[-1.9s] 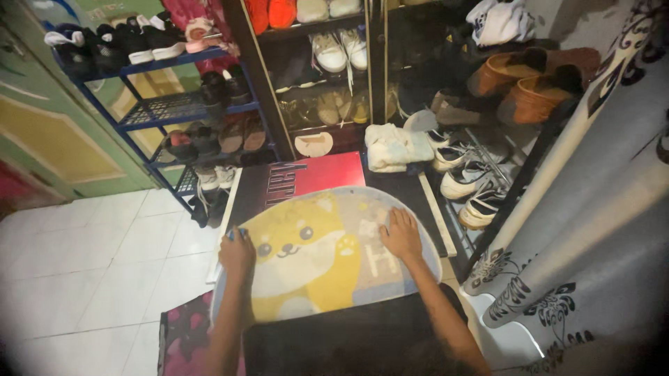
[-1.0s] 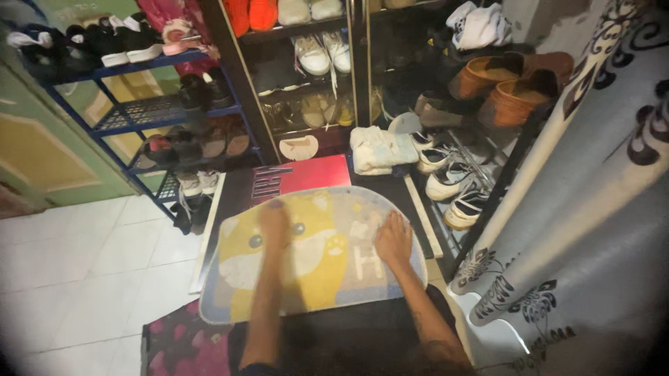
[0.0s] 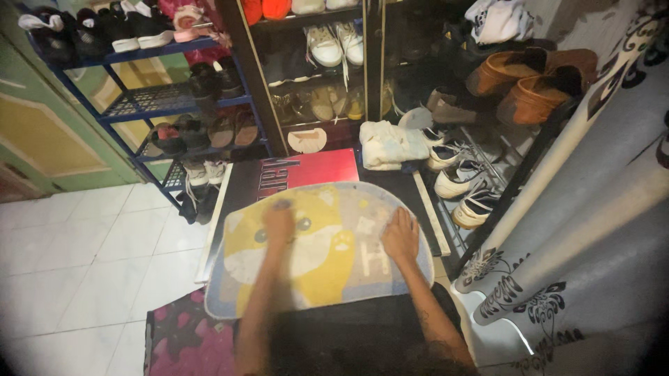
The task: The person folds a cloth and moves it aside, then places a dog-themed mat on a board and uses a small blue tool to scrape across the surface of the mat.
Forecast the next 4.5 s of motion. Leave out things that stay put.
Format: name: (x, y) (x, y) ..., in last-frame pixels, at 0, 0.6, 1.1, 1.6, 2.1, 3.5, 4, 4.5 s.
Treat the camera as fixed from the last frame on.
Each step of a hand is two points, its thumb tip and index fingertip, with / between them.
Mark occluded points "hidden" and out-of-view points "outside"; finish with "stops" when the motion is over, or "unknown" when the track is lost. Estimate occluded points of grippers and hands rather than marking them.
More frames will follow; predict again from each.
small blue scraping tool: (281, 206) (381, 209) (231, 239) (378, 211) (219, 261) (233, 250) (235, 237) (361, 209)
left hand: (287, 209)/(287, 205) (387, 217)/(383, 203) (246, 243)/(234, 235) (382, 221)/(376, 208) (231, 264)/(216, 256) (245, 254)/(229, 244) (248, 238)/(232, 230) (369, 219)/(361, 203)
right hand: (388, 225)/(398, 209) (388, 226)/(387, 214) (385, 228)/(386, 212) (385, 223)/(388, 208) (376, 226)/(384, 208) (376, 231)/(378, 211) (376, 231)/(378, 210) (382, 223)/(380, 208)

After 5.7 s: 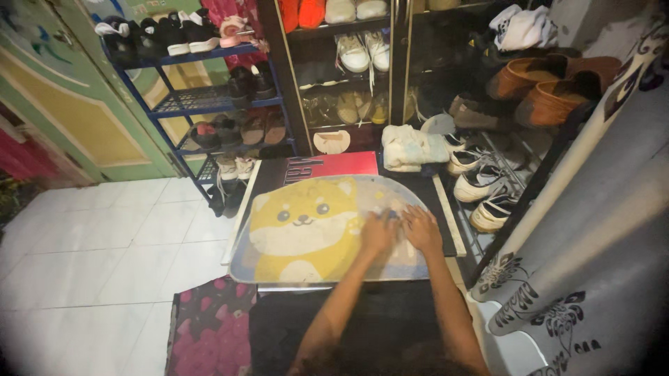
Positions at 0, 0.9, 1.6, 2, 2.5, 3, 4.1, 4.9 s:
small blue scraping tool: (388, 215) (330, 243) (255, 240) (349, 244) (332, 240) (302, 232) (331, 231) (251, 241)
left hand: (393, 222)/(387, 210) (337, 250)/(334, 245) (262, 244)/(255, 236) (356, 250)/(351, 247) (336, 249)/(336, 244) (310, 240)/(300, 235) (341, 238)/(334, 237) (262, 246)/(250, 237)
right hand: (401, 221)/(403, 210) (405, 219)/(404, 213) (408, 218)/(406, 212) (409, 217)/(407, 210) (418, 220)/(408, 212) stops

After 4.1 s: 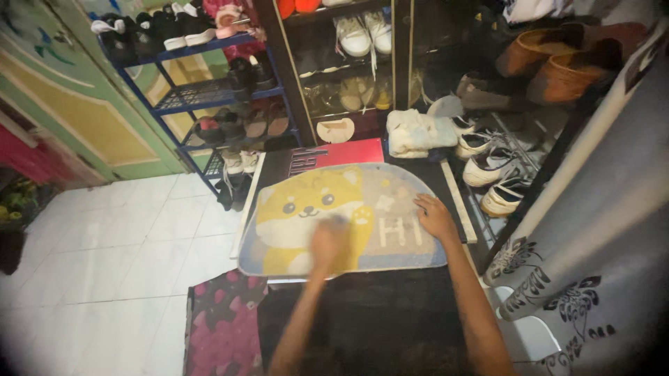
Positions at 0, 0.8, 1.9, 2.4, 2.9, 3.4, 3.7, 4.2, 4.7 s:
small blue scraping tool: (337, 221) (258, 234) (244, 234) (274, 219) (369, 200) (253, 220) (342, 206) (331, 203) (255, 223)
left hand: (347, 228)/(340, 227) (268, 238)/(256, 229) (254, 236)/(241, 229) (281, 219)/(277, 220) (375, 206)/(366, 197) (264, 224)/(252, 216) (346, 214)/(343, 209) (341, 209)/(336, 203) (267, 223)/(255, 214)

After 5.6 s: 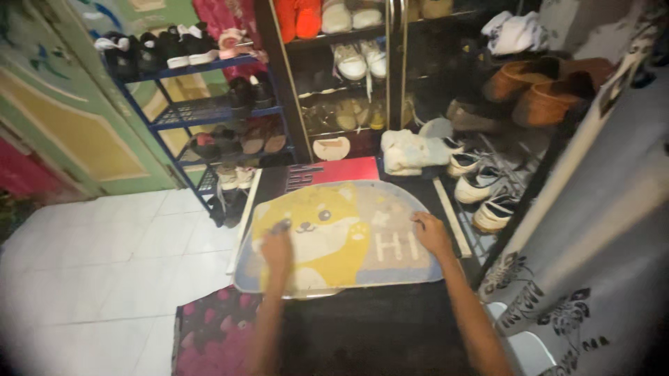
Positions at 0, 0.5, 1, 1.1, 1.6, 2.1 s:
small blue scraping tool: (280, 227) (316, 214) (359, 215) (306, 218) (264, 230) (398, 210)
left hand: (286, 231)/(281, 225) (324, 219)/(315, 214) (362, 219)/(360, 218) (309, 218)/(310, 216) (274, 226)/(267, 223) (408, 215)/(400, 205)

